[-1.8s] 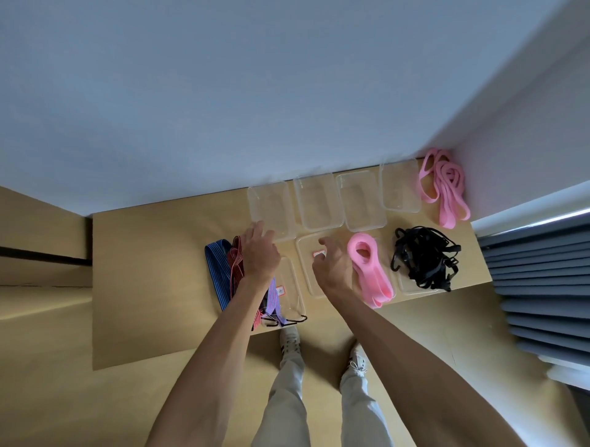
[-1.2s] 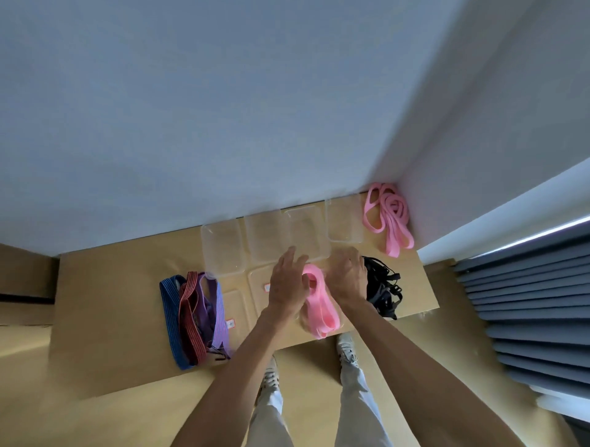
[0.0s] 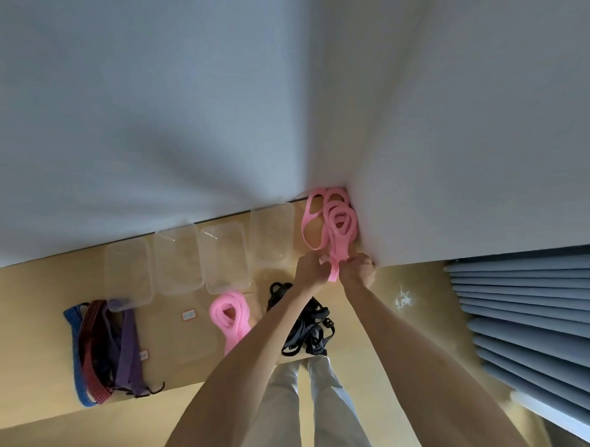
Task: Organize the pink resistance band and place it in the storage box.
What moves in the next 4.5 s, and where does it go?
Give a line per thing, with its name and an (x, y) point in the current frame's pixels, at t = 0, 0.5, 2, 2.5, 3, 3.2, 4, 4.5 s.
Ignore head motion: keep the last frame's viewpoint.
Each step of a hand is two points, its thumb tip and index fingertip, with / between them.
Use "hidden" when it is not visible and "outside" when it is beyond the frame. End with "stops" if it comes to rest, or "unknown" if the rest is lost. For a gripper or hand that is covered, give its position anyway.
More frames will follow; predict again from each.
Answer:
pink resistance band: (339, 240) (334, 243) (225, 277) (152, 310) (141, 342) (149, 337) (189, 330) (192, 335)
left hand: (324, 265)/(331, 260) (334, 257)/(332, 258) (196, 287)/(194, 273) (109, 336)/(110, 314) (91, 375)/(102, 359) (100, 362)/(109, 361) (163, 334)/(167, 337) (147, 334)/(153, 314)
right hand: (348, 266)/(347, 261) (338, 257)/(334, 254) (200, 293)/(197, 287) (129, 332)/(124, 322) (105, 346)/(99, 342) (121, 338)/(131, 326) (179, 352)/(184, 334) (189, 341)/(189, 320)

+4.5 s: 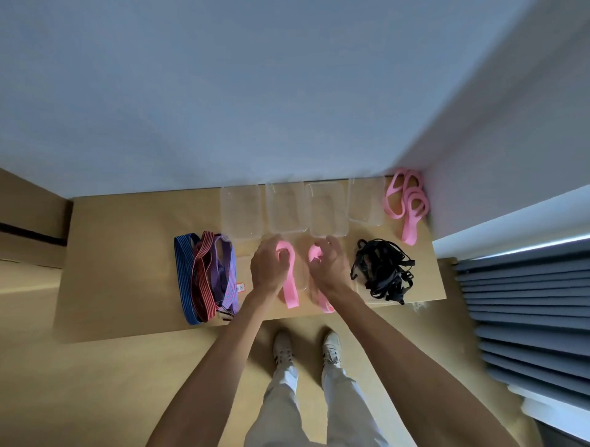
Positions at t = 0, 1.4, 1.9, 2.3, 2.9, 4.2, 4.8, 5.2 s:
pink resistance band: (414, 214) (417, 215) (421, 214) (395, 214) (302, 260) (283, 263) stops
left hand: (282, 252)/(284, 238) (416, 229)/(421, 228) (426, 207)/(424, 213) (403, 195)/(399, 189) (296, 265)/(301, 254) (284, 255)/(278, 247) (415, 211)/(414, 202) (417, 201)/(419, 195)
right hand: (320, 262)/(317, 247) (433, 225)/(427, 222) (427, 207)/(427, 202) (410, 205)/(403, 205) (315, 275)/(308, 257) (349, 248)/(341, 237) (449, 227)/(444, 213) (441, 216)/(436, 205)

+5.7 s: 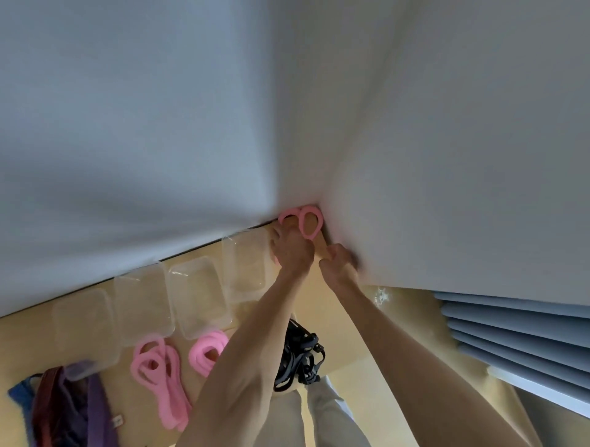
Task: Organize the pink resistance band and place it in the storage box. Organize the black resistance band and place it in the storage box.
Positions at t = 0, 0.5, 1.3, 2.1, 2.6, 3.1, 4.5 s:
pink resistance band: (301, 227) (304, 229) (302, 250) (182, 418) (142, 411) (137, 396) (154, 416)
black resistance band with hooks: (300, 353) (300, 353) (300, 353) (300, 353) (300, 353) (300, 353) (281, 344)
left hand: (300, 242)/(296, 226) (302, 222)/(297, 229) (289, 254)/(289, 245) (139, 422)/(134, 402) (111, 414)/(116, 399) (110, 399)/(121, 391) (260, 354)/(261, 334)
right hand: (328, 264)/(326, 248) (325, 259)/(324, 250) (309, 241)/(309, 249) outside/(194, 403) (152, 441)/(156, 412) (144, 430)/(148, 398) (308, 354)/(300, 329)

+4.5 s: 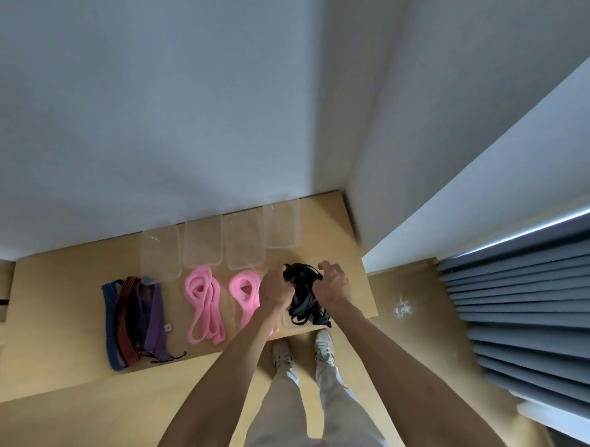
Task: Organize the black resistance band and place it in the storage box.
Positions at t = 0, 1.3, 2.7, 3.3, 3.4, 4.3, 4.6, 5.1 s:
black resistance band with hooks: (303, 288) (311, 234) (272, 192) (254, 190) (236, 177) (251, 198) (247, 198) (196, 166)
left hand: (287, 280)/(289, 269) (281, 207)/(285, 214) (162, 110)/(176, 128) (183, 138)/(193, 158) (166, 118)/(183, 135) (192, 193)/(191, 215) (191, 197)/(200, 212) (138, 154)/(151, 173)
right hand: (324, 284)/(320, 268) (311, 208)/(295, 208) (219, 147)/(215, 161) (190, 119)/(184, 132) (184, 117)/(169, 138) (207, 144)/(211, 146) (202, 145)/(228, 147) (174, 206)/(160, 172)

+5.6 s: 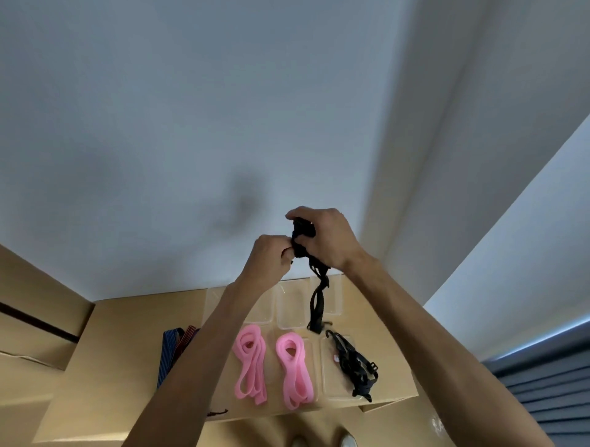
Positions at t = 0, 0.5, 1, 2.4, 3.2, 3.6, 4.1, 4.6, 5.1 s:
black resistance band with hooks: (308, 247) (319, 239) (303, 236) (284, 229) (300, 250) (297, 232) (317, 241) (288, 226) (286, 230)
left hand: (281, 249)/(286, 258) (295, 239)/(298, 249) (273, 233)/(273, 242) (271, 231)/(276, 237) (286, 250)/(294, 257) (274, 238)/(279, 235) (297, 239)/(297, 241) (273, 230)/(273, 233) (277, 237)/(277, 237)
right hand: (302, 234)/(291, 217) (314, 215)/(318, 217) (292, 266)/(295, 252) (290, 259)/(280, 252) (301, 227)/(299, 230) (312, 217)/(314, 224) (310, 223)/(314, 230) (321, 226)/(316, 218) (307, 213)/(305, 207)

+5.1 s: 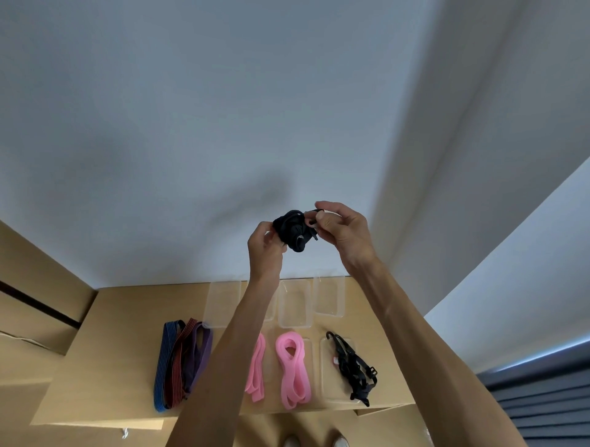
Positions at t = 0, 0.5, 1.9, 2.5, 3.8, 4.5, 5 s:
black resistance band with hooks: (294, 229) (300, 238) (301, 260) (309, 256) (306, 265) (314, 288) (332, 279)
left hand: (285, 236)/(285, 235) (286, 237)/(289, 230) (283, 259)/(290, 254) (294, 249)/(307, 242) (292, 263)/(305, 253) (302, 296)/(308, 284) (321, 285)/(326, 282)
right hand: (318, 213)/(315, 207) (305, 226)/(314, 229) (310, 256)/(311, 251) (308, 248)/(321, 250) (309, 254)/(312, 256) (313, 300)/(320, 285) (333, 286)/(336, 284)

